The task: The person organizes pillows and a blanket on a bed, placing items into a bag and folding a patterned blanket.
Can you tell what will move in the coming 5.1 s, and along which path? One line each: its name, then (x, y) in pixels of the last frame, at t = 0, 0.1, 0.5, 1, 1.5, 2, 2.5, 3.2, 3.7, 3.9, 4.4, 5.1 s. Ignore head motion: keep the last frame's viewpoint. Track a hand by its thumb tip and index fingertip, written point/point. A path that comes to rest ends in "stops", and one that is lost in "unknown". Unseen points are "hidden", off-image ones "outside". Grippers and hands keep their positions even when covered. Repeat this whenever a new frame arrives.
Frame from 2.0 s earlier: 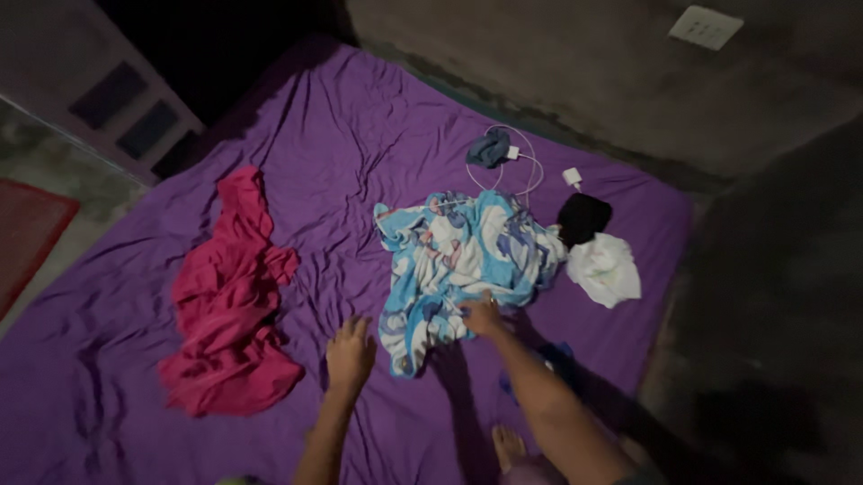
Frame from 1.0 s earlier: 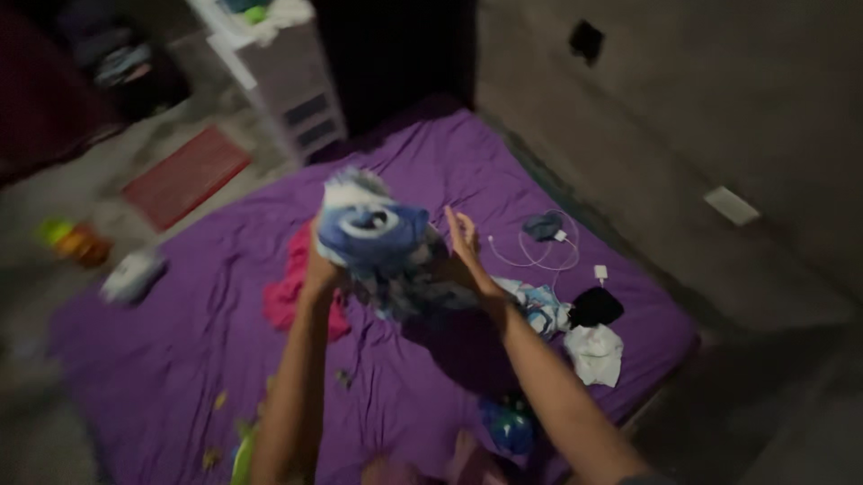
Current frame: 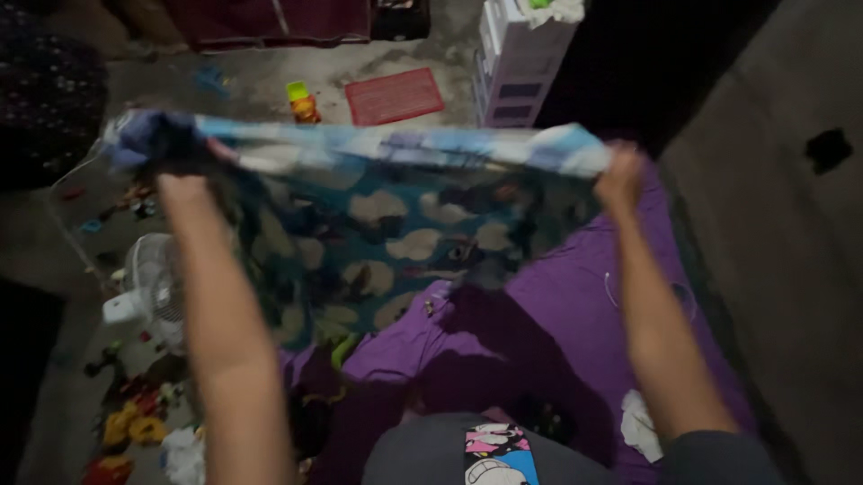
blue and white cartoon-print blanket: (384, 216) (363, 238) (444, 244) (465, 239) (469, 203) (471, 242) (422, 210) (412, 260) (411, 272) (420, 275) (420, 253) (432, 290)
left hand: (217, 119)/(176, 122) (209, 132)/(154, 140) (404, 223)/(405, 194) (467, 150)/(464, 154) (418, 105)/(403, 85) (458, 158)/(465, 145) (282, 55)/(296, 48) (354, 123)/(356, 115) (404, 207)/(412, 172) (418, 152)/(403, 144) (414, 139)/(421, 139) (446, 237)/(452, 198)
right hand: (587, 168)/(598, 157) (582, 194)/(590, 181) (550, 153)/(530, 153) (478, 233)/(500, 200) (589, 203)/(584, 197) (506, 215)/(503, 207) (560, 276)/(552, 261) (583, 184)/(587, 166) (430, 242)/(416, 237) (442, 249)/(429, 244) (440, 209)/(422, 188) (447, 226)/(437, 216)

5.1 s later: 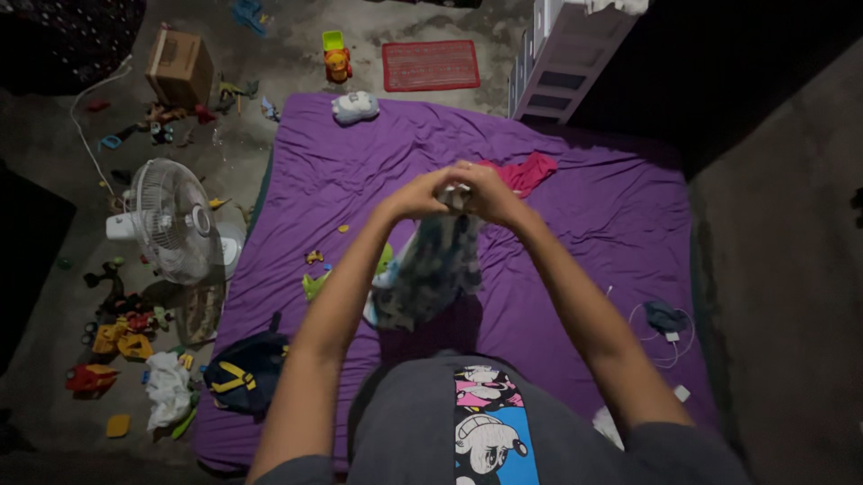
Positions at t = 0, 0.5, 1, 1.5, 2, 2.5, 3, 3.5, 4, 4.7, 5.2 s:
blue and white cartoon-print blanket: (431, 263) (425, 268) (427, 258) (426, 266) (431, 265) (426, 269) (431, 266) (424, 243) (401, 178) (414, 218) (447, 255)
left hand: (453, 213)/(464, 174) (409, 151)/(413, 158) (424, 173)/(418, 182) (442, 200)/(445, 181) (441, 220)/(449, 207) (421, 148)/(420, 145) (444, 192)/(448, 182) (421, 146)/(431, 134) (265, 62)/(267, 39) (182, 133)/(185, 122) (459, 195)/(458, 173)
right hand: (454, 201)/(444, 189) (502, 198)/(502, 188) (463, 224)/(456, 213) (468, 217)/(461, 212) (483, 192)/(479, 193) (511, 183)/(512, 182) (453, 186)/(457, 162) (460, 216)/(452, 217) (482, 192)/(478, 192) (538, 155)/(537, 149) (476, 187)/(473, 167)

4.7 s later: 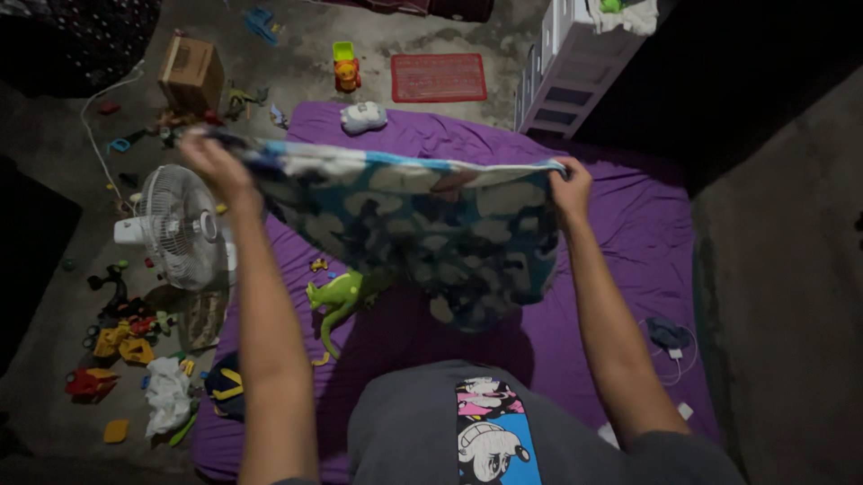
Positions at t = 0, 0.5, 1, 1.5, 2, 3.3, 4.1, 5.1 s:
blue and white cartoon-print blanket: (425, 226) (456, 264) (437, 226) (420, 212) (403, 225) (419, 231) (429, 231) (460, 263)
left hand: (204, 136)/(207, 125) (470, 206)/(471, 183) (424, 131)/(431, 111) (275, 125)/(275, 111) (250, 143)/(247, 134) (395, 155)/(402, 154) (399, 162)/(404, 161) (372, 198)/(371, 192)
right hand: (549, 168)/(548, 163) (488, 199)/(486, 179) (469, 273)/(457, 267) (534, 196)/(536, 177) (532, 208)/(536, 195) (460, 245)/(449, 234) (499, 196)/(501, 189) (580, 240)/(581, 226)

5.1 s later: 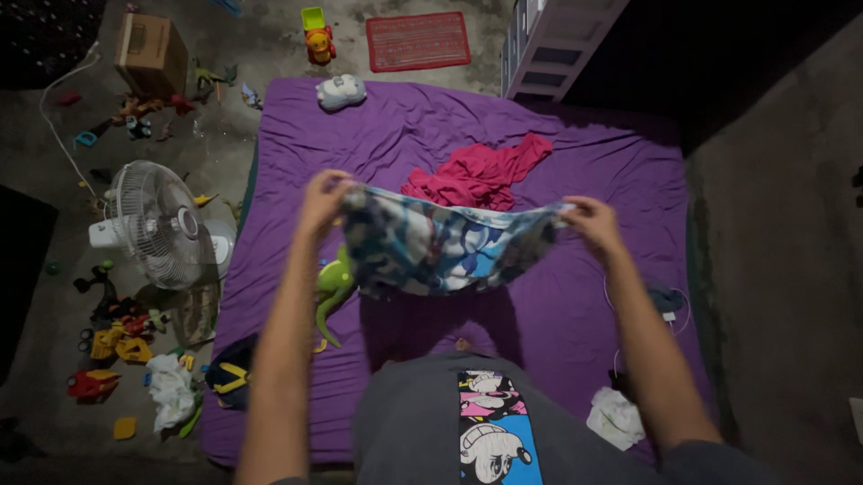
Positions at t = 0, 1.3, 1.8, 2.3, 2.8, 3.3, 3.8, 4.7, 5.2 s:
blue and white cartoon-print blanket: (445, 245) (421, 218) (352, 188) (303, 232) (298, 230) (443, 136) (420, 159) (463, 176) (462, 111)
left hand: (350, 185)/(348, 179) (428, 147)/(423, 134) (185, 109)/(206, 91) (91, 139)/(108, 131) (71, 182)/(78, 173) (190, 72)/(172, 44) (217, 63)/(187, 35) (279, 158)/(284, 145) (203, 25)/(198, 0)
right hand: (564, 214)/(565, 199) (461, 202)/(452, 190) (417, 219)/(424, 199) (379, 284)/(372, 273) (480, 156)/(489, 160) (697, 75)/(700, 73) (634, 139)/(650, 139) (717, 60)/(724, 45) (761, 0)/outside

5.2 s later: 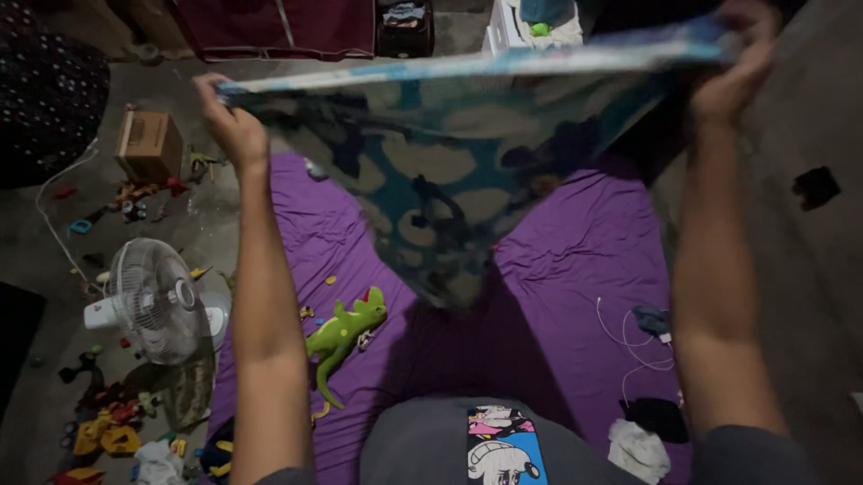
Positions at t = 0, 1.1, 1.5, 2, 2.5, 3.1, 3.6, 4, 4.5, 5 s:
blue and white cartoon-print blanket: (458, 162) (439, 228) (439, 278) (427, 233) (396, 219) (412, 257) (399, 220) (434, 275) (409, 332) (421, 339)
left hand: (229, 102)/(228, 83) (367, 257)/(375, 248) (352, 232)/(357, 222) (310, 223)/(311, 219) (266, 202)/(237, 198) (288, 230)/(296, 215) (259, 216)/(253, 196) (220, 297)/(211, 273) (323, 313)/(291, 305) (360, 303)/(371, 304)
right hand: (696, 63)/(701, 46) (559, 231)/(552, 216) (552, 230)/(547, 210) (539, 214)/(533, 200) (524, 172)/(524, 174) (531, 180)/(542, 152) (552, 167)/(549, 150) (650, 176)/(631, 170) (490, 268)/(496, 254) (462, 304)/(455, 315)

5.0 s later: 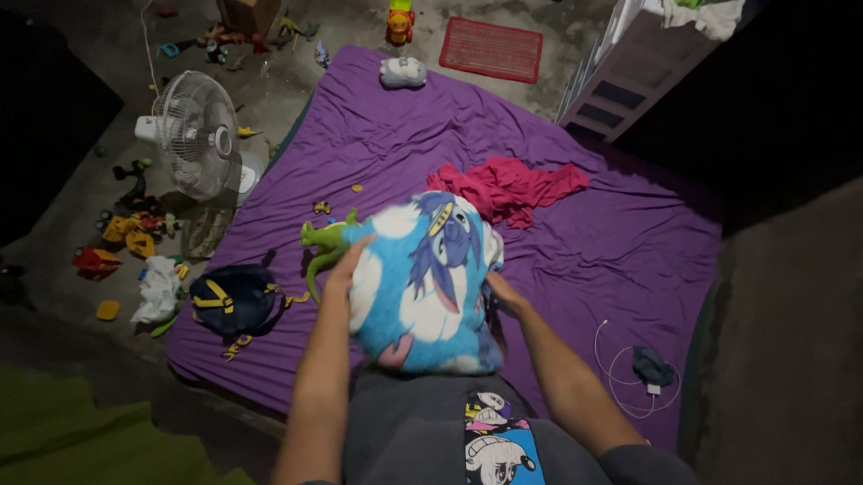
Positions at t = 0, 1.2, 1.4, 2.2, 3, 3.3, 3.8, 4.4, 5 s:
blue and white cartoon-print blanket: (425, 286) (210, 140) (115, 87) outside outside outside outside outside outside
left hand: (377, 234)/(387, 238) outside outside outside outside outside outside outside outside
right hand: (474, 265)/(464, 274) (338, 52)/(319, 53) outside outside outside outside outside outside outside

